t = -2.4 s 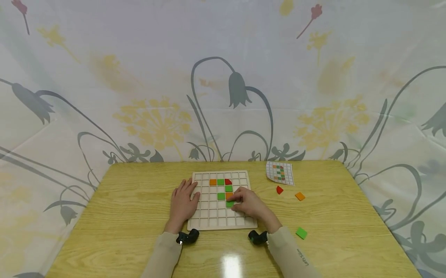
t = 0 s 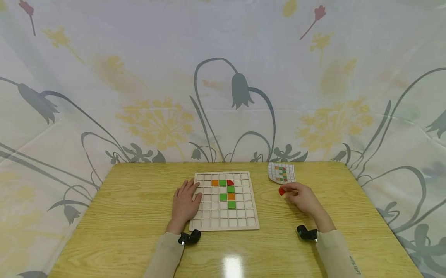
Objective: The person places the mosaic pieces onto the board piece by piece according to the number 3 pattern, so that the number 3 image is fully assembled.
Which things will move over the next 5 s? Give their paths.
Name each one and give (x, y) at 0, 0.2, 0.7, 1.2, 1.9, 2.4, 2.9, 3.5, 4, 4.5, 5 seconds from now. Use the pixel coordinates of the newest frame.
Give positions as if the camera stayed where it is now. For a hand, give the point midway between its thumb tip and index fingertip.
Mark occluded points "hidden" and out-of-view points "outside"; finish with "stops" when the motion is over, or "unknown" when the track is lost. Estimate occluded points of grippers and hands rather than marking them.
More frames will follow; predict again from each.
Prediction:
red quarter-circle mosaic piece: (282, 191) (281, 191) (281, 192) (280, 193) (281, 193) (281, 193) (280, 193) (276, 190) (265, 193) (247, 206) (234, 210)
right hand: (283, 191) (283, 190) (280, 192) (279, 193) (279, 193) (279, 193) (279, 194) (273, 190) (263, 195) (247, 206) (235, 209)

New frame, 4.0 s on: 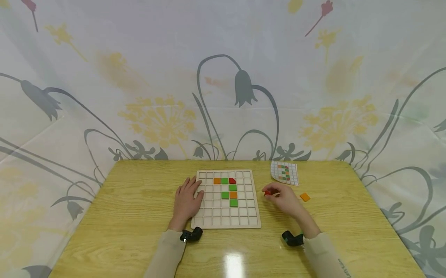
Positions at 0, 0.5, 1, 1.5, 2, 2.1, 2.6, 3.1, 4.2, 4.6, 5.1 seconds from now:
red quarter-circle mosaic piece: (268, 192) (249, 205) (236, 208) stops
right hand: (265, 194) (249, 205) (237, 208) (236, 209) (235, 211) (234, 211) (235, 210) (243, 205) (293, 204) (306, 215) (310, 222)

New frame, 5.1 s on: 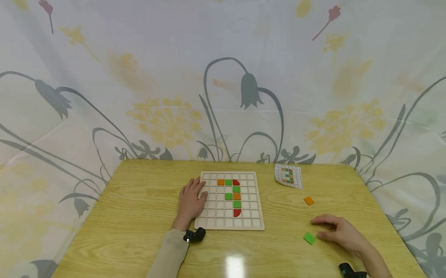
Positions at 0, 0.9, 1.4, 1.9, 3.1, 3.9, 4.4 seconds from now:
green square mosaic piece: (309, 238) (309, 238) (309, 238) (308, 237) (308, 234) (307, 229) (297, 222)
right hand: (313, 225) (310, 231) (308, 237) (309, 237) (309, 236) (307, 229) (296, 223)

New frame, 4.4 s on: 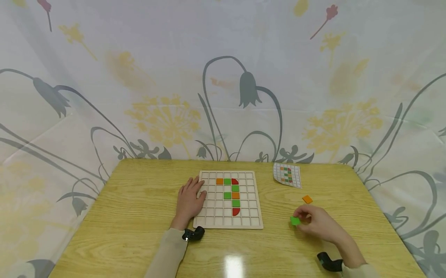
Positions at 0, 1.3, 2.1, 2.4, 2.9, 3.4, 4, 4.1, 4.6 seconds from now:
green square mosaic piece: (295, 221) (253, 208) (230, 209) stops
right hand: (295, 221) (254, 209) (230, 209) (229, 211) (229, 211) (229, 210) (231, 207) (232, 205) (250, 195)

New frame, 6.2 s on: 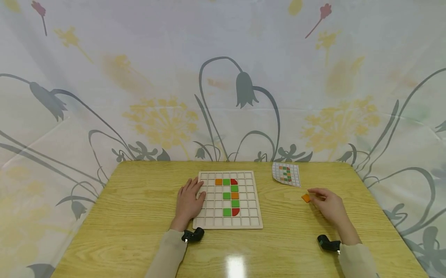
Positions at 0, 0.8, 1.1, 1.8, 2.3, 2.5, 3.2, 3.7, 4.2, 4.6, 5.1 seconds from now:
orange square mosaic piece: (306, 198) (306, 198) (305, 198) (304, 199) (302, 198) (297, 198) (267, 201) (245, 204) (225, 210) (220, 212) (219, 212)
right hand: (310, 194) (306, 198) (306, 198) (306, 198) (303, 198) (298, 198) (268, 201) (247, 204) (227, 209) (222, 211) (221, 212)

